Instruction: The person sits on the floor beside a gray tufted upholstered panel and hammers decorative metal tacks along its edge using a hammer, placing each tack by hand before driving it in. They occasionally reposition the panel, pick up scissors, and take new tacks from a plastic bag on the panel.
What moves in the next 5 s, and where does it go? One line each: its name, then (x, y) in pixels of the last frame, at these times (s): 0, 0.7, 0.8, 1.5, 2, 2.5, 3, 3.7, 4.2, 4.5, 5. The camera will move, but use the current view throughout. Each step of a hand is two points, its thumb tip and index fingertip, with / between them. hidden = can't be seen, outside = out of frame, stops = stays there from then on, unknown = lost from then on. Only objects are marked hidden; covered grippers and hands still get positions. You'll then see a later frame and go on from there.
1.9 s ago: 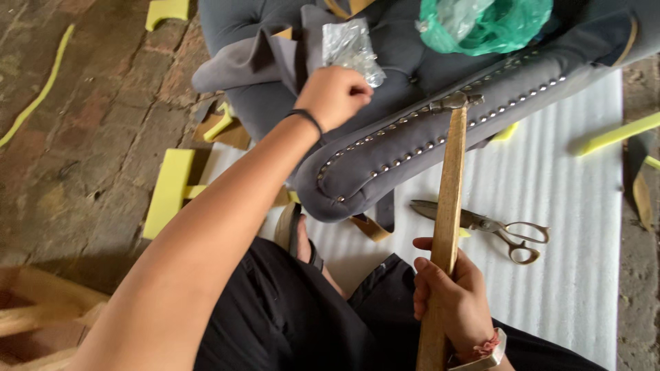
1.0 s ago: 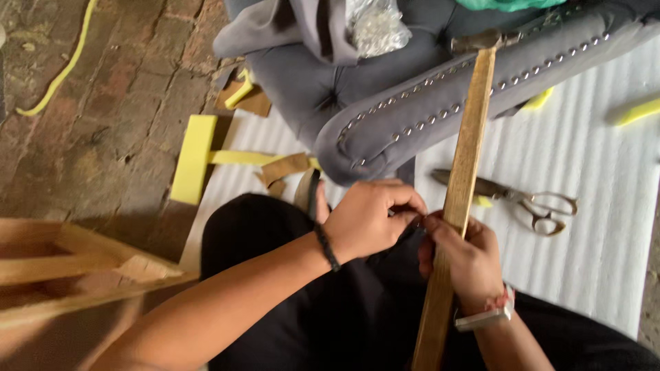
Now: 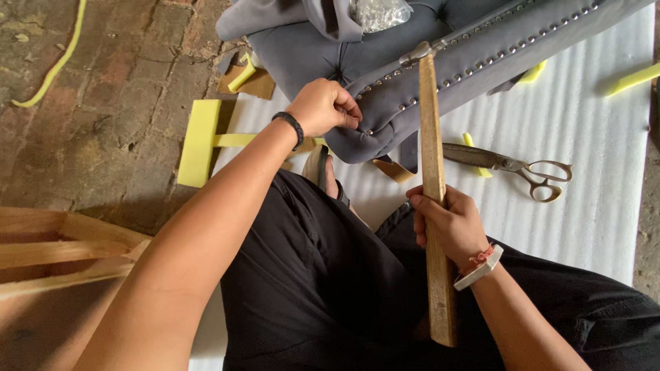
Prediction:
wooden-handled hammer: (433, 180) (423, 225) (419, 223) (420, 229) (428, 223) (434, 220) (415, 232) (441, 208) (456, 209) (489, 150) (477, 179)
left hand: (351, 124)/(355, 115) (356, 125)/(360, 123) (359, 128)/(361, 123) (360, 131)/(361, 119) (362, 135)/(360, 117) (330, 113)/(335, 104) (328, 98)/(330, 88) (331, 101)/(335, 90) (332, 98)/(335, 87) (327, 92)/(331, 83) (332, 90)/(334, 80)
right hand: (416, 197)/(410, 200) (427, 268)/(420, 255) (422, 257)/(416, 242) (416, 246)/(412, 251) (424, 241)/(420, 245) (430, 237)/(419, 231) (412, 247)/(397, 241) (434, 245)/(418, 238) (461, 251)/(479, 240) (490, 180)/(503, 175) (474, 198)/(488, 186)

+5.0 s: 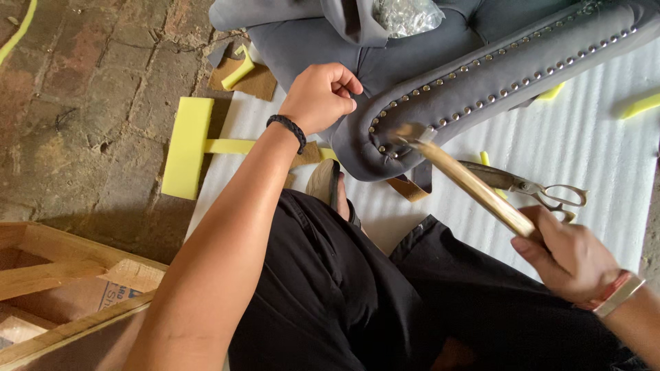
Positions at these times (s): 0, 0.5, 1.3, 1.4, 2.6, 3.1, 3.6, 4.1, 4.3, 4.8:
wooden-handled hammer: (505, 211) (523, 153) (575, 129) (574, 132) (555, 137) (535, 158) (498, 175) (469, 245) (447, 261) (455, 253)
silver upholstery tack: hidden hidden hidden hidden hidden (383, 128) (380, 142) (385, 150) (386, 145) (383, 145)
left hand: (352, 104)/(355, 93) (385, 68)/(383, 61) outside outside outside (373, 119)/(370, 112) (373, 135)/(375, 130) (374, 141)/(374, 135) (376, 144)/(374, 133) (374, 148)/(373, 130)
right hand: (503, 233)/(516, 219) (505, 192)/(507, 181) (541, 174)/(534, 167) (541, 176)/(533, 171) (529, 178)/(524, 172) (511, 196)/(509, 190) (469, 217)/(466, 207) (452, 286)/(452, 260) (449, 282)/(438, 270) (451, 274)/(438, 269)

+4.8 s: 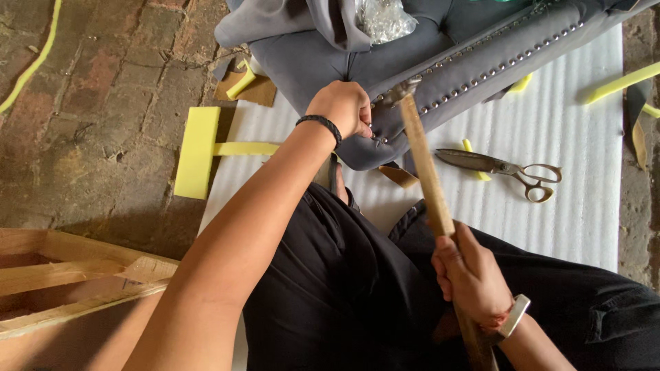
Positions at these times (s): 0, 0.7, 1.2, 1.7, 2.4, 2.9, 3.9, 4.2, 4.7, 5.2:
wooden-handled hammer: (440, 216) (438, 220) (429, 221) (418, 221) (452, 195) (439, 213) (487, 197) (478, 199) (485, 202) (511, 199)
left hand: (364, 136)/(362, 121) (361, 139)/(363, 124) (335, 104)/(337, 94) (335, 99)/(335, 90) (338, 100)/(339, 92) (343, 107)/(344, 99) (386, 133)/(379, 127) (393, 134)/(384, 130) (387, 82)/(380, 70) (424, 133)/(417, 79)
right hand: (438, 234)/(428, 234) (436, 238)/(425, 236) (428, 237)/(423, 247) (421, 240)/(422, 247) (445, 235)/(433, 227) (445, 226)/(432, 233) (468, 215)/(460, 214) (458, 216)/(451, 215) (461, 217)/(459, 211) (484, 206)/(477, 204)

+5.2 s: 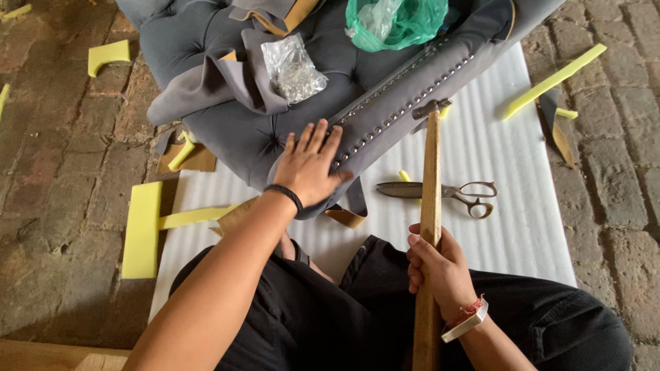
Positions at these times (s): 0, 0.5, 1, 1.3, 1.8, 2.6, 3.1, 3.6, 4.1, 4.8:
wooden-handled hammer: (430, 227) (436, 227) (475, 214) (535, 186) (542, 184) (554, 181) stops
gray tufted upholstered chair: (345, 62) (345, 62) (345, 62) (345, 62) (345, 56) (340, 51) (357, 89) (365, 93) (357, 89) (357, 89)
left hand: (350, 174)/(334, 126) (345, 183)/(352, 138) (348, 190)/(349, 129) (348, 190)/(348, 130) (363, 177)/(353, 114) (337, 198)/(299, 133) (365, 255)/(326, 189) (428, 200)/(410, 141) (489, 62)/(484, 47) (463, 77)/(464, 60)
right hand: (411, 236)/(409, 234) (415, 238)/(413, 233) (454, 207)/(466, 200) (518, 196)/(524, 167) (416, 82)/(421, 61) (398, 68)/(401, 70) (416, 101)/(422, 105) (501, 113)/(510, 108) (519, 70)/(523, 58) (488, 87)/(505, 79)

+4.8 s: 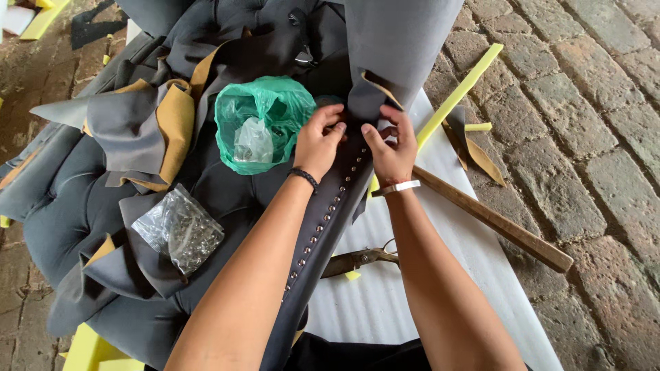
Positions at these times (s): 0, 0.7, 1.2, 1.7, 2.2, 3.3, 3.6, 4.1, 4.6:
left hand: (342, 125)/(339, 107) (356, 95)/(358, 102) (356, 105)/(353, 100) (357, 116)/(365, 107) (372, 128)/(368, 110) (365, 185)/(351, 130) (358, 196)/(350, 142) (351, 209)/(347, 150) (326, 247)/(331, 193)
right hand: (368, 130)/(382, 116) (405, 82)/(400, 82) (373, 101)/(382, 102) (371, 103)/(406, 100) (382, 121)/(396, 108) (333, 128)/(346, 96) (325, 123)/(346, 94) (322, 135)/(350, 99) (329, 133)/(335, 107)

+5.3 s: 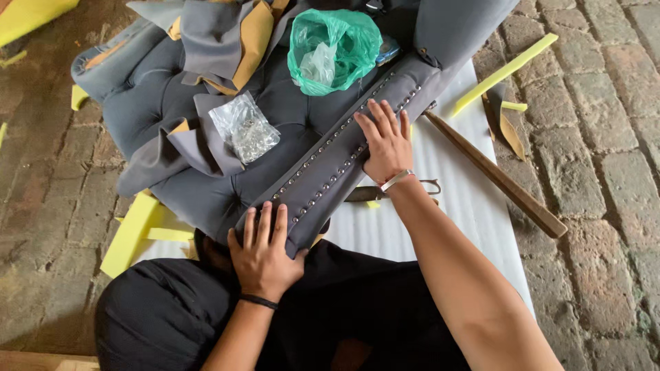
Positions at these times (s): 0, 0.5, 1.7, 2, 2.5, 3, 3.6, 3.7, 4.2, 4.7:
gray tufted upholstered chair: (294, 98) (266, 76) (249, 75) stops
left hand: (302, 248)/(283, 203) (238, 220)/(235, 164) (210, 173)/(203, 131) (213, 187)/(197, 137) (202, 211)/(195, 155) (239, 112)/(246, 107) (370, 77)/(367, 74) (368, 77)/(365, 72) (342, 98)/(361, 77) (360, 89)/(375, 74)
right hand: (376, 150)/(359, 115) (337, 117)/(323, 80) (381, 178)/(398, 160) (376, 134)/(392, 123) (368, 149)/(375, 137) (370, 157)/(378, 151) (388, 89)/(408, 88) (384, 93)/(392, 95) (348, 116)/(368, 94) (354, 104)/(384, 77)

